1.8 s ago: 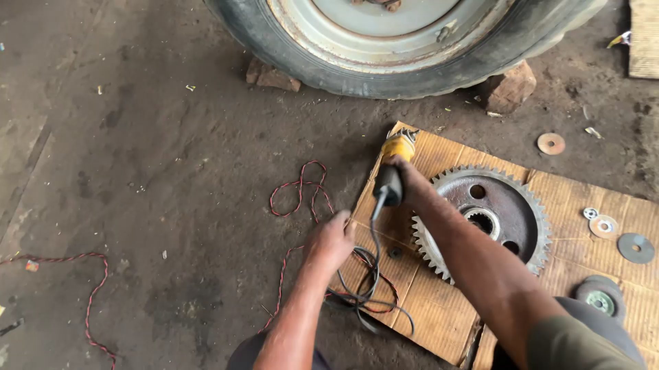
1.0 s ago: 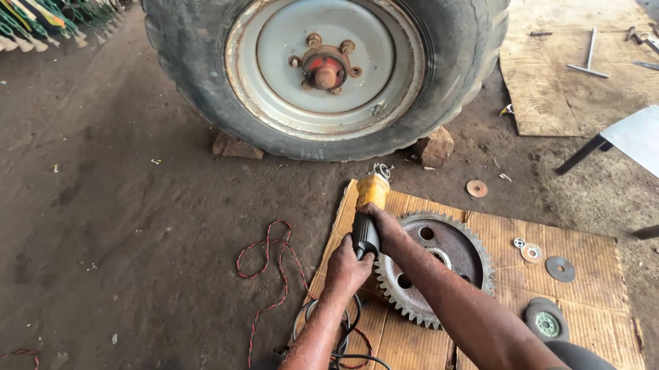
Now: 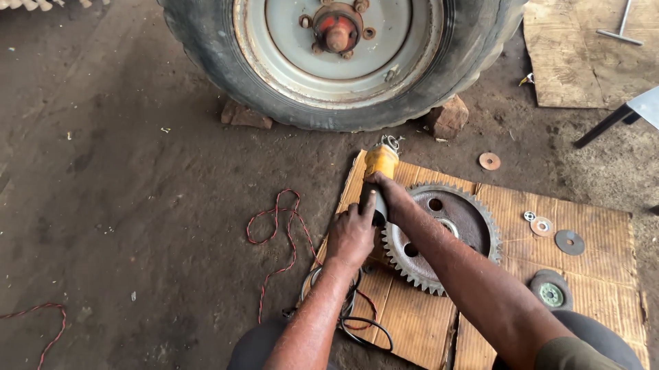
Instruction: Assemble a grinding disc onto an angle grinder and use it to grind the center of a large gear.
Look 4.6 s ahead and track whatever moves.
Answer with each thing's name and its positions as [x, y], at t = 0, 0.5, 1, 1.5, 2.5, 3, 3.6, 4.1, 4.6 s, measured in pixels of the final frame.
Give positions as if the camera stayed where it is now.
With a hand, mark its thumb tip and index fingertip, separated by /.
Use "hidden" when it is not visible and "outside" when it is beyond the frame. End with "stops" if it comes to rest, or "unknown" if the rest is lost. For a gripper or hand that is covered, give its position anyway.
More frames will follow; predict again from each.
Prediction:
yellow angle grinder: [378, 178] [378, 175] [359, 208] [348, 218] [330, 245] [320, 217] [349, 220] [365, 215] [378, 218]
small black flange washer: [371, 267] [371, 267] [371, 267] [371, 267] [371, 267] [371, 267] hidden hidden [425, 160]
left hand: [371, 228]/[371, 191] [376, 217]/[347, 189] [355, 191]/[364, 195] [351, 207]/[347, 194] [325, 239]/[326, 227] [316, 200]/[318, 194] [345, 203]/[360, 198] [361, 190]/[377, 187] [389, 204]/[394, 193]
right hand: [368, 177]/[367, 185] [371, 182]/[371, 190] [364, 226]/[366, 224] [544, 290]/[577, 280] [486, 241]/[491, 227] [470, 305]/[473, 287] [369, 288]/[357, 278] [424, 198]/[421, 190] [452, 171]/[437, 150]

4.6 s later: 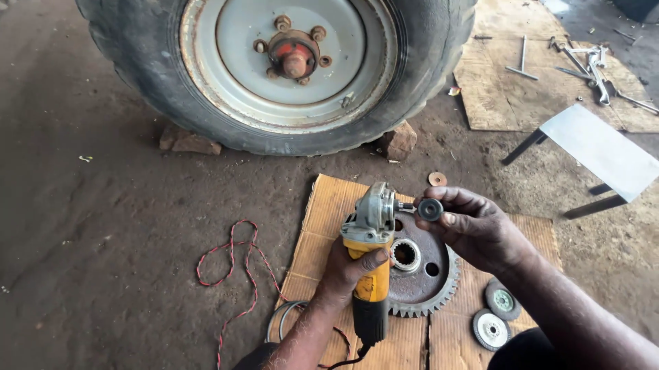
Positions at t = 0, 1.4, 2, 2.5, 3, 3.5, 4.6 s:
yellow angle grinder: [371, 267] [382, 274] [378, 272] [376, 271] [377, 269] [378, 270] [366, 291]
small black flange washer: [429, 210] [420, 209] [419, 209] [413, 208] [408, 211] [410, 215] [371, 217]
left hand: [386, 254]/[383, 237] [401, 258]/[394, 240] [401, 259]/[388, 231] [397, 256]/[383, 233] [400, 260]/[380, 231] [402, 265]/[385, 233] [336, 255]/[373, 259]
right hand: [452, 219]/[434, 195] [435, 211]/[425, 196] [429, 216]/[414, 198] [426, 217]/[415, 193] [420, 222]/[410, 199] [419, 228]/[409, 205] [530, 221]/[529, 222]

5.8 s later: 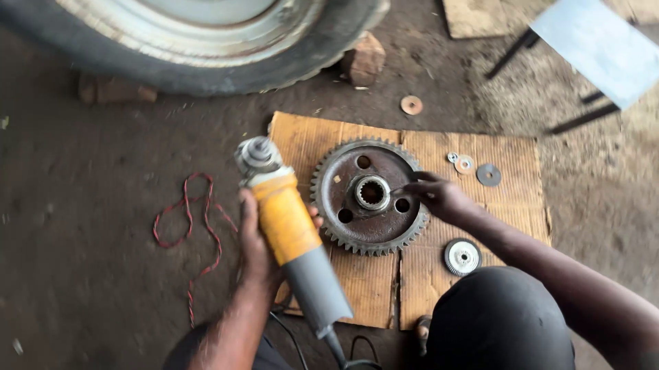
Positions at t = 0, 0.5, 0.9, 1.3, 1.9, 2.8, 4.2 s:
yellow angle grinder: [289, 228] [264, 229] [263, 225] [264, 224] [276, 226] [264, 237] [274, 232]
small black flange washer: [261, 151] [227, 145] [229, 139] [230, 142] [250, 148] [238, 163] [250, 159]
flap disc with green center: [408, 190] [361, 202] [334, 205] [335, 202] [477, 239] [518, 238] [518, 238]
small dark gray cutting disc: [488, 175] [488, 175] [488, 175] [488, 175] [488, 175] [469, 186] [532, 198]
left hand: [237, 196]/[294, 190] [206, 192]/[265, 182] [207, 188]/[268, 185] [208, 189]/[269, 184] [225, 193]/[280, 184] [216, 204]/[267, 196] [226, 198]/[280, 195]
right hand: [414, 195]/[407, 188] [382, 207]/[372, 199] [367, 201]/[360, 191] [370, 198]/[363, 190] [493, 241]/[494, 241] [472, 184]/[472, 185] [494, 219]/[491, 207]

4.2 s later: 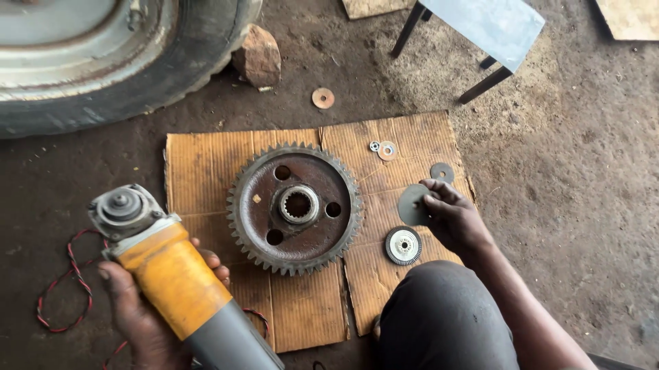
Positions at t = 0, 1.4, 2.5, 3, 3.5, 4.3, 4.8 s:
yellow angle grinder: [180, 286] [273, 257] [284, 254] [271, 266] [239, 275] [208, 287] [224, 313]
flap disc with green center: [453, 222] [453, 222] [453, 222] [453, 222] [453, 222] [480, 245] [468, 232]
flap disc with green center and white back: [403, 246] [403, 246] [403, 246] [403, 246] [417, 237] [415, 263] [412, 250]
thin gray-green cutting disc: [416, 205] [243, 159] [254, 161] [236, 174] [196, 183] [164, 229] [175, 230]
left hand: [91, 269]/[183, 234] [208, 212]/[284, 202] [227, 209]/[299, 208] [211, 225]/[282, 223] [167, 242]/[250, 227] [190, 260]/[240, 266] [142, 293]/[239, 263]
right hand: [430, 197]/[426, 185] [288, 144]/[285, 133] [282, 159]/[283, 135] [290, 124]/[298, 122] [455, 224]/[425, 231] [465, 263]/[481, 258] [407, 278]/[406, 240]

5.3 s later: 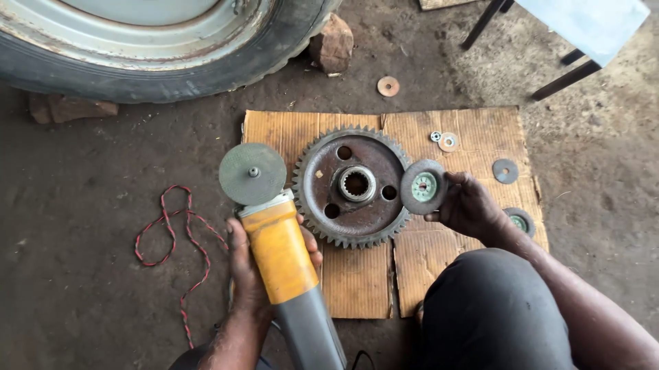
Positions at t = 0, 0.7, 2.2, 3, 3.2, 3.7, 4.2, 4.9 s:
yellow angle grinder: [284, 259] [289, 264] [272, 262] [264, 257] [264, 256] [252, 259] stops
flap disc with green center: [518, 223] [518, 223] [353, 175] [363, 185] [348, 178] [325, 186] stops
flap disc with green center and white back: [424, 187] [458, 234] [421, 239] stops
thin gray-green cutting disc: [252, 174] [263, 179] [241, 171] [229, 165] [229, 163] [212, 163] [211, 162] [216, 160]
left hand: [222, 221]/[297, 219] [231, 227]/[303, 224] [211, 223]/[282, 218] [202, 221]/[274, 213] [200, 219]/[273, 212] [184, 222]/[262, 208] stops
right hand: [466, 175]/[438, 179] [464, 232]/[463, 229] [369, 195]/[353, 174] [379, 201]/[364, 190] [365, 192]/[354, 184] [345, 179]/[342, 171] [354, 180]/[347, 179] [351, 172]/[347, 165]

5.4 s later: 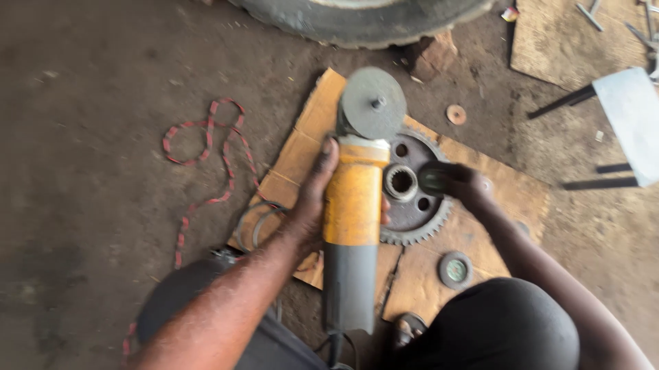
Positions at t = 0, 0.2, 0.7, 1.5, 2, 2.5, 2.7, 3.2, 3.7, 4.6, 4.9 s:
yellow angle grinder: [353, 206] [363, 200] [386, 208] [359, 186] [345, 186] [348, 185] [349, 186] [351, 185] [348, 201] [337, 221] [329, 229]
small black flange washer: hidden hidden hidden [379, 94] [365, 92] [368, 92] [370, 91] [374, 88] [371, 106] [350, 154] [344, 168]
flap disc with green center: [437, 179] [491, 214] [484, 272] [484, 272] [484, 272] [484, 272] [484, 272] [484, 272] [484, 272] [508, 286] [508, 297]
thin gray-green cutting disc: [374, 104] [387, 98] [434, 120] [402, 168] [390, 176] [392, 174] [394, 172] [409, 168] [519, 197] [498, 266] [498, 266]
left hand: [323, 139]/[381, 167] [337, 136]/[390, 163] [379, 148]/[411, 179] [348, 128]/[371, 157] [333, 128]/[358, 156] [335, 127]/[364, 154] [335, 127]/[364, 155] [339, 125]/[368, 154] [332, 139]/[370, 165] [331, 172]/[350, 185] [327, 183]/[342, 200]
right hand: [442, 180]/[440, 169] [500, 207]/[497, 214] [507, 179]/[514, 148] [404, 166]/[412, 171] [390, 179]/[395, 179] [399, 180]/[397, 173] [397, 180]/[405, 174] [415, 177]/[410, 173] [526, 199]/[519, 208] [468, 306]/[482, 302] [456, 312]/[477, 305]

